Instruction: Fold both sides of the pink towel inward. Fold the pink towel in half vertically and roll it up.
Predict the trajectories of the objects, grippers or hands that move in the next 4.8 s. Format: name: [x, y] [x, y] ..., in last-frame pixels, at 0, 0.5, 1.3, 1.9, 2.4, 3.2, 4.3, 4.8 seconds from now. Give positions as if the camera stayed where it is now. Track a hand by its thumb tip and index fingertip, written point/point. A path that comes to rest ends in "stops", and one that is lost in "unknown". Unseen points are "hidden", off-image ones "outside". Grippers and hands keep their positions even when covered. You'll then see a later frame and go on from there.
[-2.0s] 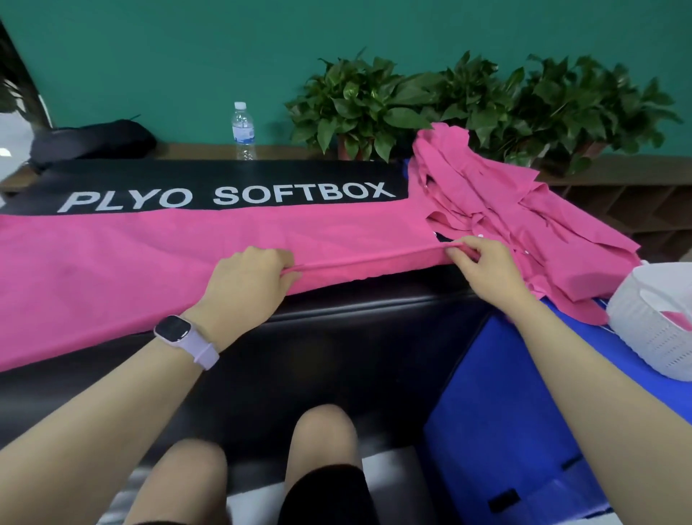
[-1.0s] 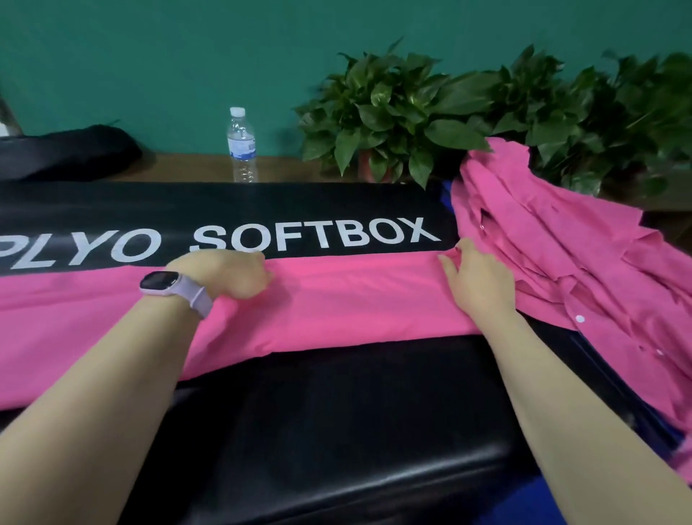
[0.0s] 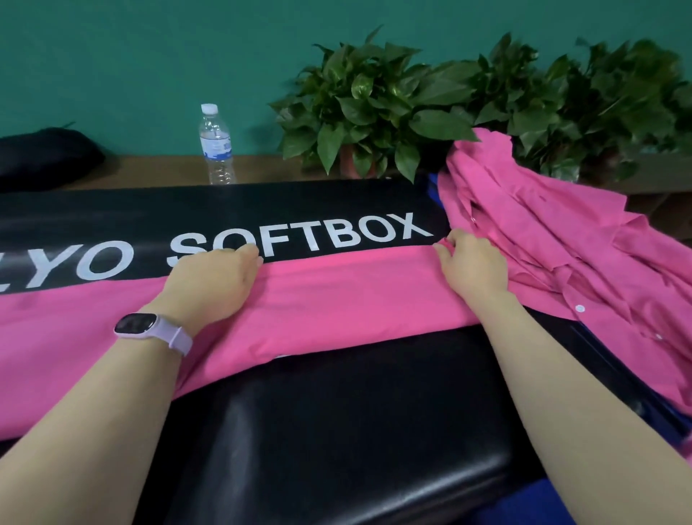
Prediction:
pink towel: [232, 330] [225, 333] [221, 338] [227, 336] [226, 340] [277, 304] [260, 303] [245, 307]
left hand: [257, 258]/[243, 269] [255, 254]/[236, 271] [258, 258]/[242, 272] [258, 254]/[248, 266] [230, 270]/[229, 264] outside [88, 328]/[94, 290] outside
right hand: [441, 244]/[450, 249] [437, 242]/[452, 251] [298, 299]/[306, 264] [314, 223]/[323, 223] [242, 237]/[221, 231] [158, 295]/[167, 279] [94, 343]/[117, 288] [57, 390]/[99, 295]

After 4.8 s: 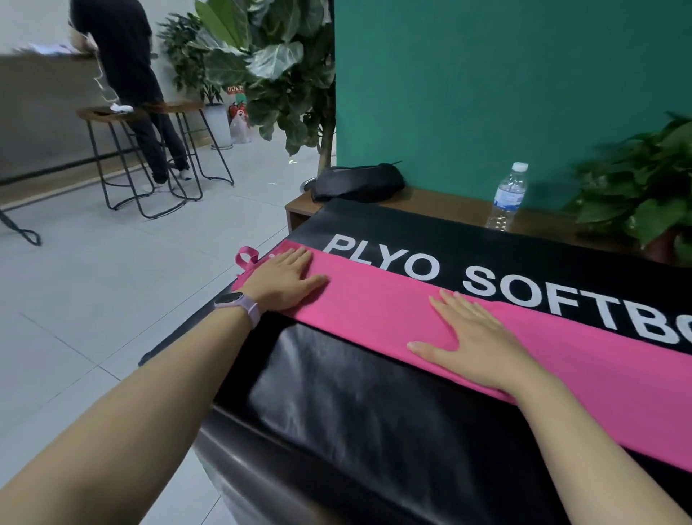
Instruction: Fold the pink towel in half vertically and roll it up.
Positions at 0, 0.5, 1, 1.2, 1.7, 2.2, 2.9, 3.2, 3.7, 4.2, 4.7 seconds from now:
pink towel: [535, 352] [572, 367] [546, 332] [548, 330] [558, 340] [525, 323] [448, 316] [441, 298] [446, 297] [460, 307] [461, 321]
left hand: [326, 275]/[309, 250] [441, 309]/[402, 296] [455, 278]/[433, 251] [459, 275]/[443, 249] [466, 283]/[449, 264] [464, 275]/[451, 260] [414, 262]/[424, 258] [411, 253]/[414, 245] [421, 250]/[412, 252] [422, 357]/[434, 344] [444, 407]/[426, 376]
right hand: [414, 345]/[427, 292] [446, 342]/[435, 306] [470, 322]/[467, 296] [466, 317]/[466, 289] [472, 321]/[472, 295] [502, 365]/[480, 326] [418, 284]/[423, 264] [420, 267]/[423, 250] [445, 362]/[431, 324] [460, 416]/[444, 360] [453, 397]/[449, 380]

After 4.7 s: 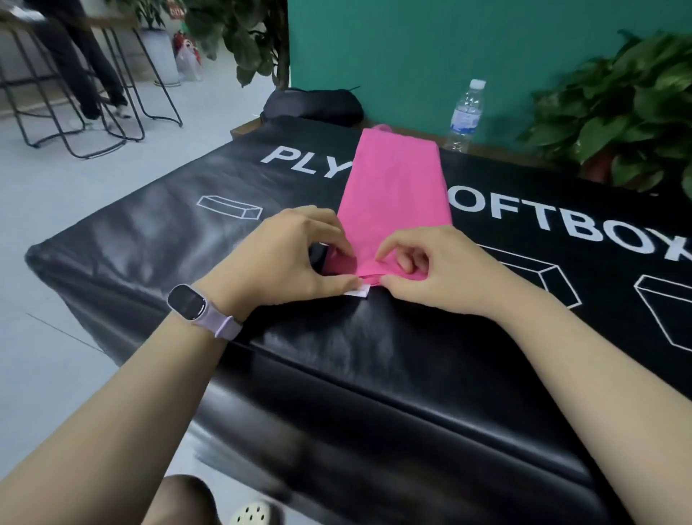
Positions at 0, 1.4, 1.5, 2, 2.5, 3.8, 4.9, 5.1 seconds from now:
pink towel: [395, 200] [395, 193] [395, 194] [381, 204] [359, 223] [370, 207] [358, 228] [359, 225]
left hand: [371, 286]/[357, 262] [344, 237]/[346, 222] [342, 241]/[346, 237] [312, 270]/[312, 285] [274, 342]/[316, 327] [311, 308]/[346, 284] [309, 307]/[289, 331] [314, 304]/[302, 314]
right hand: [385, 283]/[381, 266] [429, 260]/[424, 256] [426, 262]/[416, 259] [431, 285]/[410, 289] [428, 353]/[411, 339] [411, 289]/[419, 304] [394, 331]/[404, 350] [401, 336]/[401, 330]

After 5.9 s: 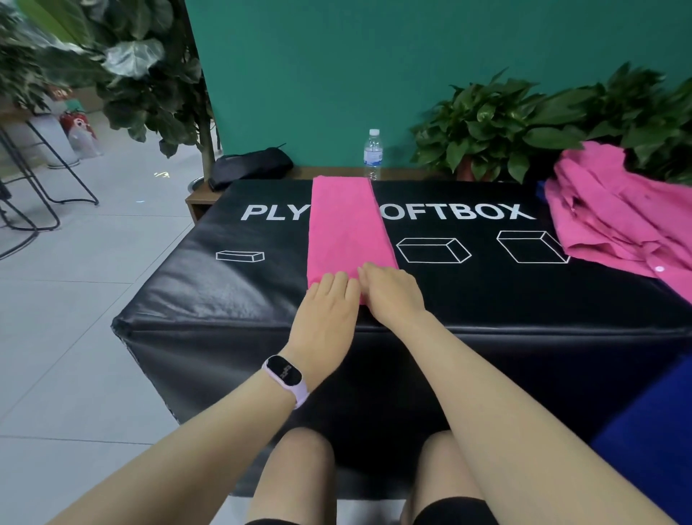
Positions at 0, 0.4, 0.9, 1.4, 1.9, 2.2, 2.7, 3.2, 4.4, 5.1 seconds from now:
pink towel: [347, 234] [347, 232] [346, 231] [343, 229] [344, 227] [344, 227] [344, 225] [344, 218] [343, 210] [340, 231]
left hand: [332, 309]/[348, 303] [354, 291]/[346, 289] [357, 294]/[340, 291] [355, 282]/[341, 287] [350, 268]/[339, 284] [330, 297]/[337, 295] [339, 281]/[338, 280] [342, 252]/[333, 264] [329, 249]/[333, 256] [326, 292]/[325, 301]
right hand: [370, 277]/[374, 289] [365, 269]/[372, 289] [366, 268]/[372, 285] [371, 277]/[372, 283] [371, 280]/[369, 271] [372, 270]/[367, 276] [368, 270]/[364, 271] [359, 256]/[365, 262] [354, 243]/[357, 251] [358, 278]/[360, 287]

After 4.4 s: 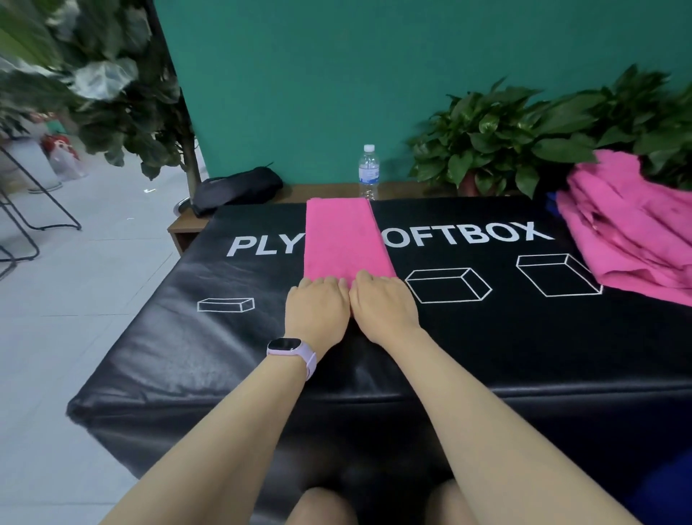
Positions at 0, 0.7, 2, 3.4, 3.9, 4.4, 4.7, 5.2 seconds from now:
pink towel: [344, 247] [343, 279] [341, 257] [335, 260] [338, 284] [335, 271] [336, 268] [337, 259]
left hand: [330, 293]/[334, 301] [331, 358]/[330, 367] [335, 312]/[330, 320] [326, 330]/[332, 339] [332, 339]/[332, 347] [333, 316]/[320, 330] [322, 313]/[322, 326] [330, 301]/[330, 309]
right hand: [359, 285]/[362, 293] [368, 335]/[371, 345] [358, 289]/[368, 300] [372, 295]/[380, 291] [366, 351]/[372, 346] [357, 304]/[364, 309] [355, 315]/[368, 330] [355, 287]/[361, 301]

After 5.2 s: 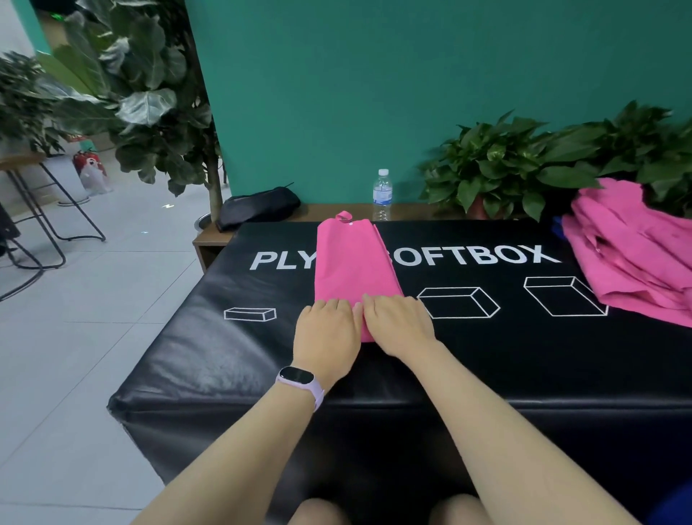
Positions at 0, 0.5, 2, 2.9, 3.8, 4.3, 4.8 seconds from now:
pink towel: [355, 273] [352, 278] [354, 282] [360, 302] [357, 289] [358, 286] [357, 281]
left hand: [349, 310]/[347, 319] [343, 312]/[343, 323] [343, 309]/[339, 323] [351, 342]/[343, 360] [343, 319]/[343, 333] [351, 308]/[344, 321] [339, 294]/[336, 305]
right hand: [371, 299]/[376, 312] [384, 318]/[383, 330] [370, 305]/[379, 323] [379, 329]/[379, 343] [377, 308]/[379, 326] [376, 307]/[378, 324] [366, 297]/[378, 314]

